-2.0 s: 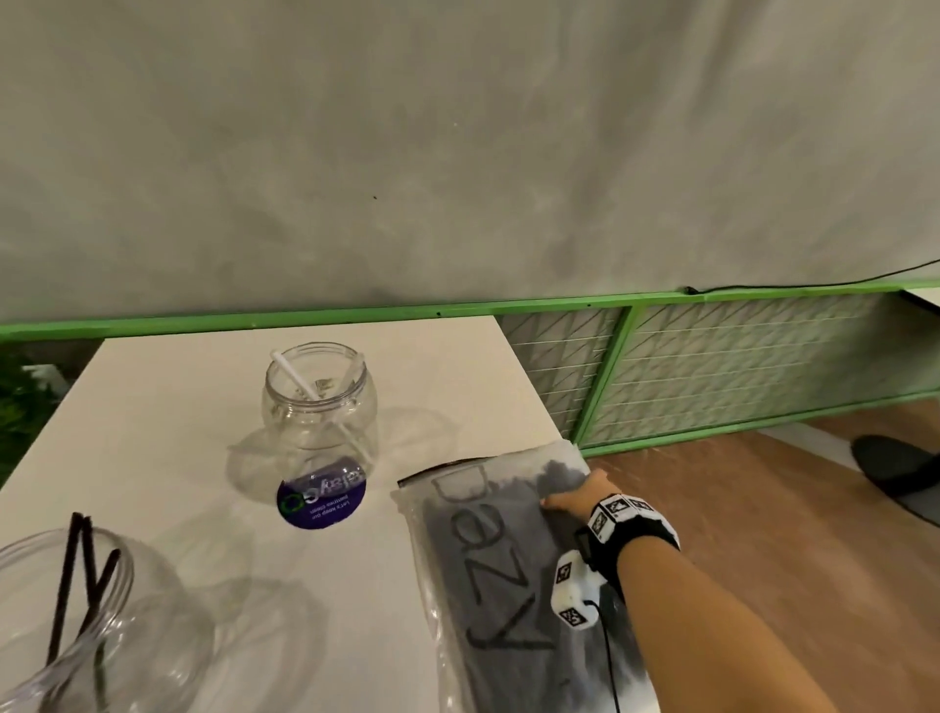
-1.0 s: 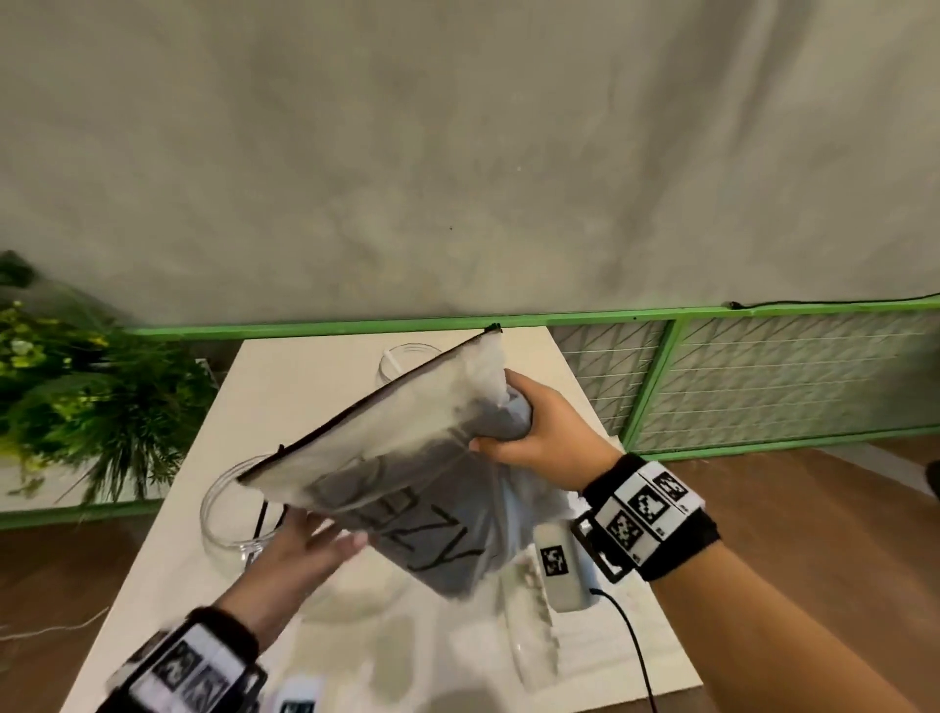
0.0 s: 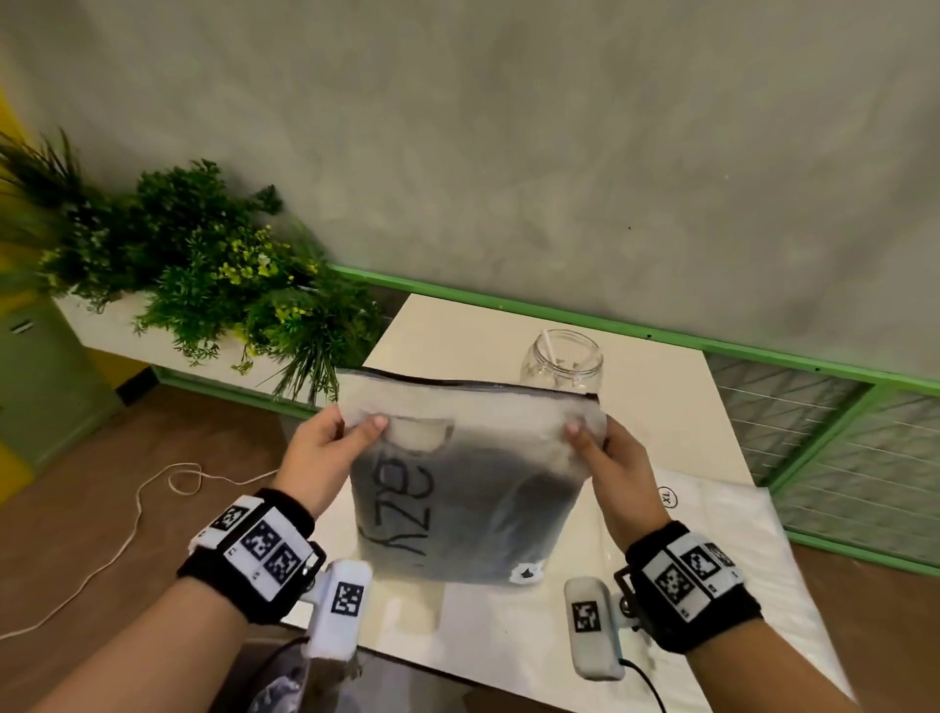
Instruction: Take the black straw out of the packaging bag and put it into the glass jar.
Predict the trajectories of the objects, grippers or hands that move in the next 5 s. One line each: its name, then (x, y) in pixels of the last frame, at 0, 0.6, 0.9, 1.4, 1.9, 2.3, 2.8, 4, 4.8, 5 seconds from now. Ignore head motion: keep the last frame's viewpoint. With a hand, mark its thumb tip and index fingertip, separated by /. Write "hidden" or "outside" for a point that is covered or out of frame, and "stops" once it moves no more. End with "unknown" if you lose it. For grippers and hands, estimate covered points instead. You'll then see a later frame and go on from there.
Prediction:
frosted zip bag of black straws: (461, 482) (467, 486) (467, 500) (469, 490) (462, 491) (488, 494) (489, 498) (501, 521) (499, 534) (500, 540)
left hand: (381, 420)/(384, 415) (405, 377)/(396, 339) (583, 407)/(581, 392) (380, 381)/(378, 381) (371, 403)/(364, 365) (441, 414)/(438, 413) (431, 422)/(424, 415) (434, 441)/(471, 383) (445, 448)/(449, 456) (463, 492)/(437, 481)
right hand: (569, 423)/(562, 426) (588, 411)/(587, 404) (579, 423)/(581, 418) (615, 422)/(620, 420) (597, 414)/(601, 413) (583, 372)/(587, 372) (597, 380)/(595, 377) (560, 513)/(526, 477) (591, 491)/(572, 490) (595, 499)/(579, 493)

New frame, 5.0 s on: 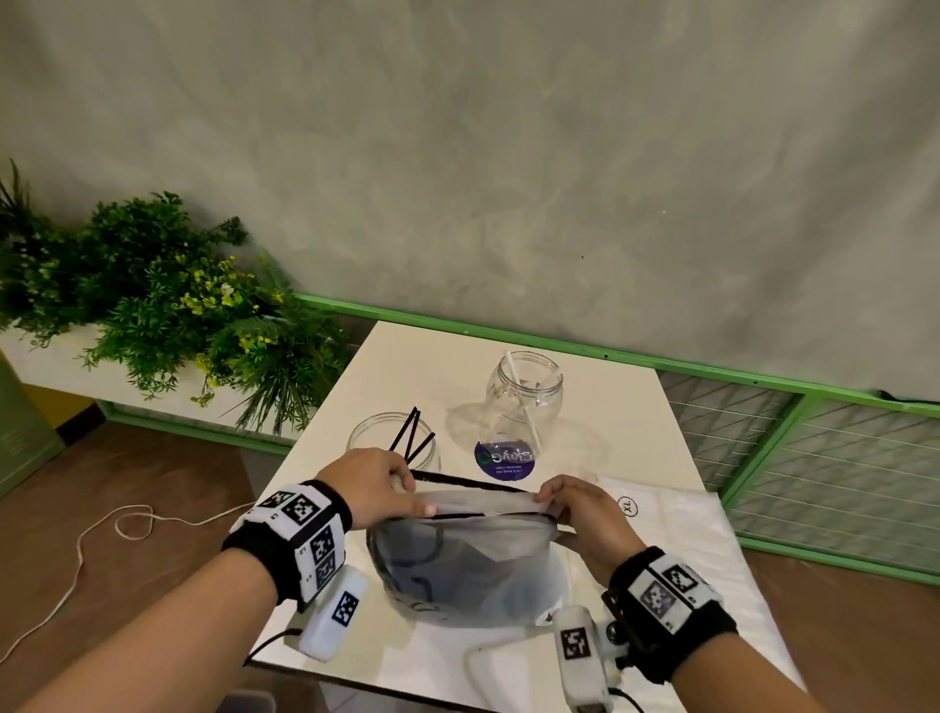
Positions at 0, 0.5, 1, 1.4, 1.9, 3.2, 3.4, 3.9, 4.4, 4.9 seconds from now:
frosted zip bag of black straws: (470, 553) (466, 557) (479, 579) (461, 546) (453, 541) (430, 557) (431, 560) (433, 561) (437, 558) (439, 555)
left hand: (434, 508)/(408, 499) (417, 453)/(413, 467) (478, 634)/(483, 498) (417, 550)/(438, 480) (448, 575)/(434, 476) (414, 535)/(419, 465) (406, 530)/(414, 472) (407, 528)/(417, 481) (405, 545)/(409, 521) (421, 522)/(416, 465)
right hand: (558, 507)/(543, 502) (539, 538)/(510, 537) (533, 540)/(510, 501) (524, 528)/(490, 499) (512, 531)/(483, 493) (437, 540)/(439, 492) (438, 535)/(441, 494) (444, 530)/(448, 464) (465, 510)/(469, 477) (488, 505)/(481, 490)

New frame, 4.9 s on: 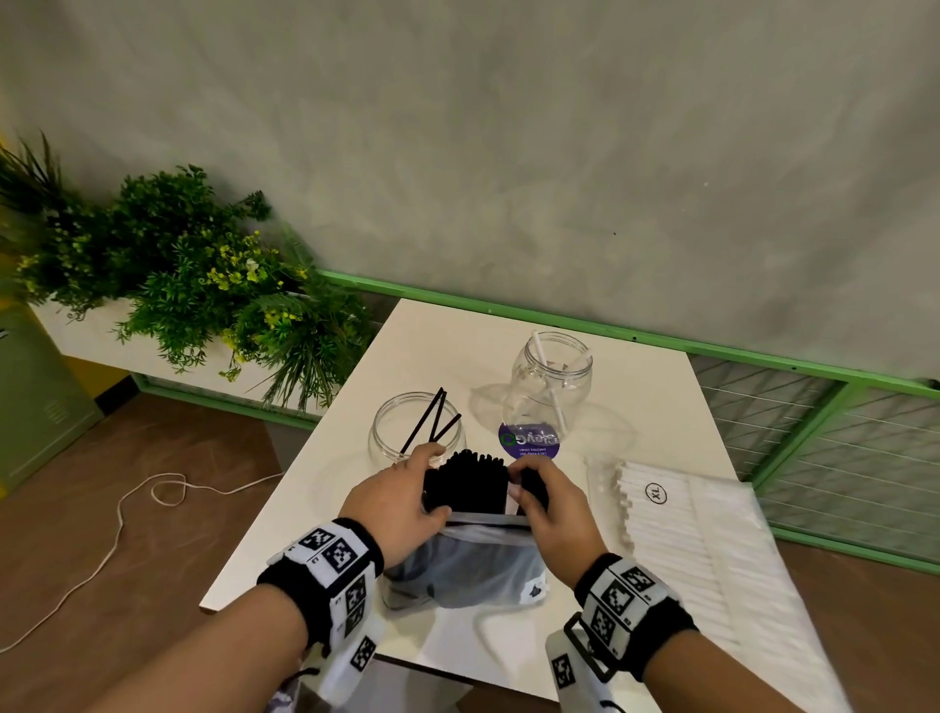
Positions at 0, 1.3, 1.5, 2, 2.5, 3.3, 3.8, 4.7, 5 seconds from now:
left hand: (449, 505)/(444, 446) (426, 475)/(423, 464) (428, 482)/(424, 469) (447, 476)/(445, 465) (441, 478)/(429, 467) (455, 474)/(456, 481) (442, 541)/(451, 479) (444, 491)/(428, 494) (431, 488)/(430, 465)
right hand: (517, 490)/(511, 474) (475, 483)/(476, 446) (502, 478)/(492, 436) (479, 491)/(495, 430) (489, 475)/(490, 442) (482, 494)/(482, 469) (486, 487)/(483, 477) (462, 512)/(479, 469) (462, 518)/(479, 453)

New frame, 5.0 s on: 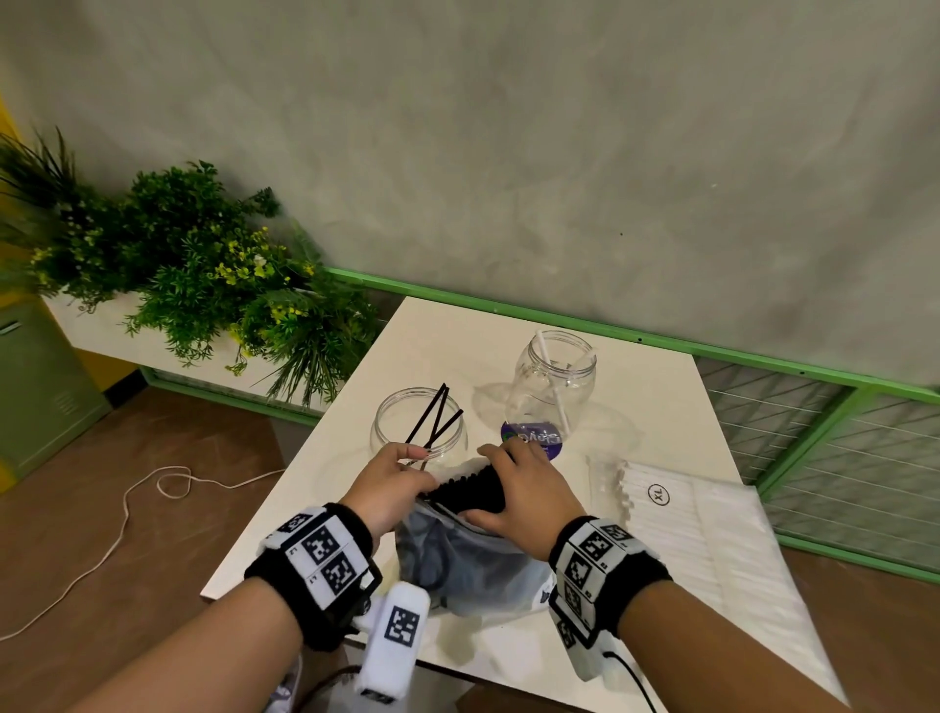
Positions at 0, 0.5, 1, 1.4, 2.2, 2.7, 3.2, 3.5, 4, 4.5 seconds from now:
frosted zip bag of black straws: (467, 544) (472, 539) (468, 543) (470, 521) (463, 514) (467, 506) (470, 508) (469, 509) (474, 507) (481, 509)
left hand: (430, 482)/(430, 459) (421, 486)/(442, 473) (454, 539)/(442, 472) (429, 493)/(443, 459) (416, 488)/(424, 475) (444, 477)/(427, 484) (416, 503)/(459, 473) (429, 505)/(463, 475) (435, 523)/(445, 511) (457, 523)/(452, 504)
right hand: (461, 512)/(480, 448) (477, 509)/(473, 453) (456, 495)/(489, 424) (463, 487)/(463, 427) (466, 494)/(467, 451) (477, 546)/(484, 527) (481, 539)/(483, 501) (482, 538)/(485, 506) (507, 544)/(501, 525) (498, 518)/(498, 510)

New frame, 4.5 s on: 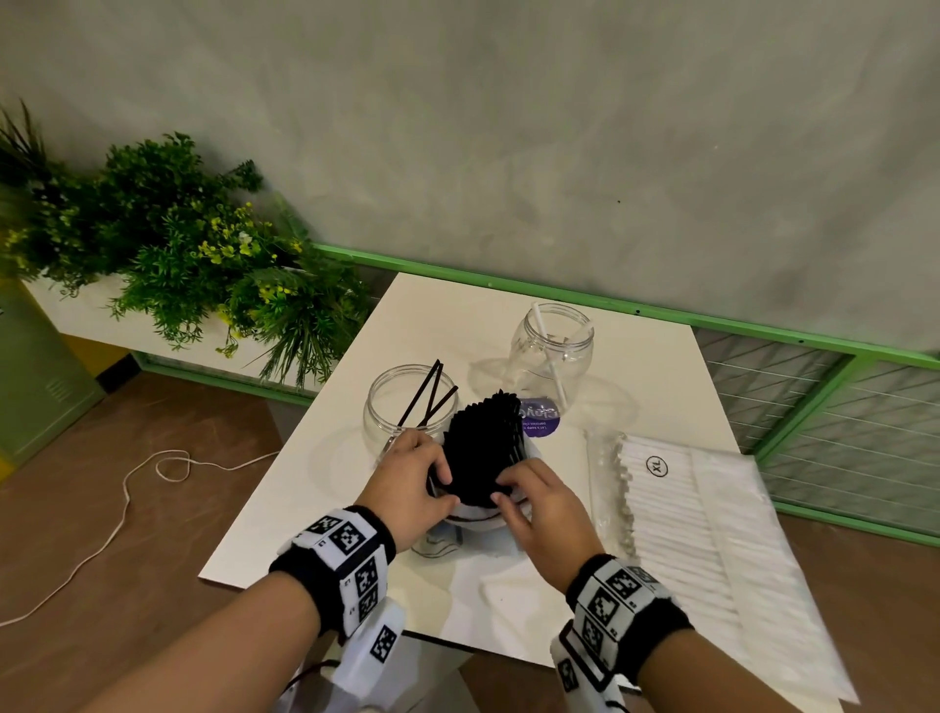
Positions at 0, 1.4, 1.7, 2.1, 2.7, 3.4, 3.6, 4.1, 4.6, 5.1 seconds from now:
frosted zip bag of black straws: (477, 485) (485, 488) (484, 483) (490, 479) (482, 479) (481, 476) (483, 481) (491, 484) (492, 482) (498, 477)
left hand: (454, 500)/(448, 481) (459, 488)/(448, 422) (449, 473)/(423, 407) (447, 474)/(434, 445) (448, 489)/(447, 449) (459, 482)/(450, 445) (450, 476)/(441, 441) (451, 477)/(438, 443) (461, 471)/(455, 435) (465, 476)/(477, 431)
right hand: (495, 494)/(495, 486) (530, 446)/(522, 386) (527, 433)/(513, 398) (534, 430)/(535, 392) (476, 491)/(483, 459) (474, 481)/(481, 467) (505, 448)/(524, 396) (537, 441)/(534, 406) (508, 486)/(493, 474) (485, 491)/(493, 451)

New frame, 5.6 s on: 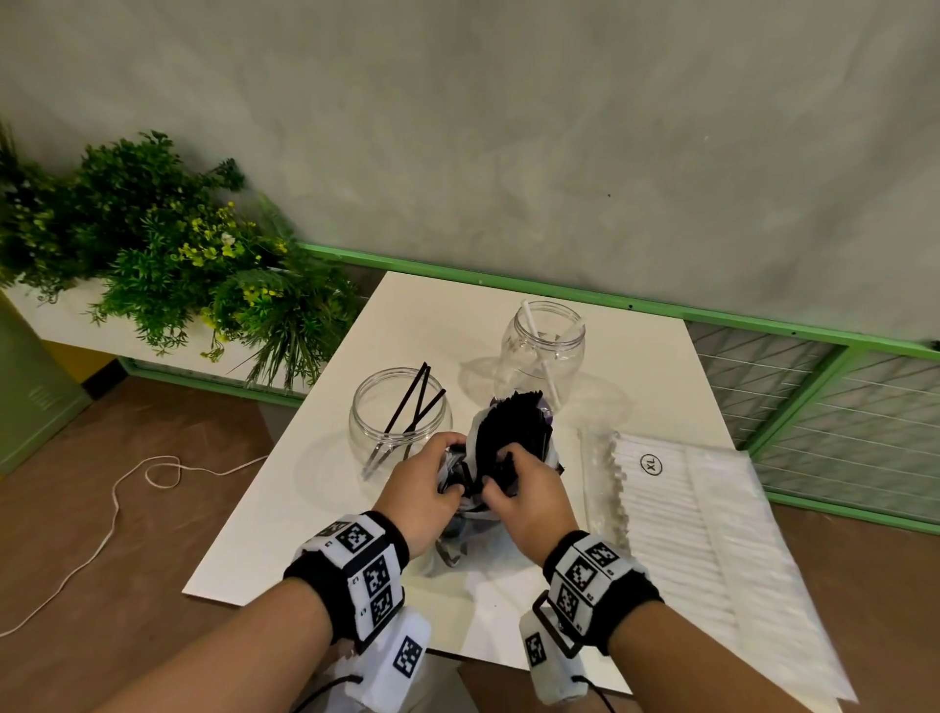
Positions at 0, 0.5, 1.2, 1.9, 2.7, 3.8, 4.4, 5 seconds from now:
frosted zip bag of black straws: (491, 482) (495, 489) (483, 484) (488, 488) (486, 484) (494, 498) (487, 503) (494, 501)
left hand: (456, 484)/(469, 437) (449, 485)/(462, 440) (438, 489)/(436, 440) (448, 497)/(462, 434) (453, 490)/(457, 422) (441, 487)/(444, 430) (446, 492)/(453, 437) (436, 494)/(452, 444)
right hand: (484, 480)/(491, 465) (552, 439)/(536, 414) (488, 527)/(498, 504) (487, 505)/(486, 466) (472, 509)/(474, 479) (548, 438)/(540, 416) (473, 493)/(510, 415) (543, 443)/(550, 414)

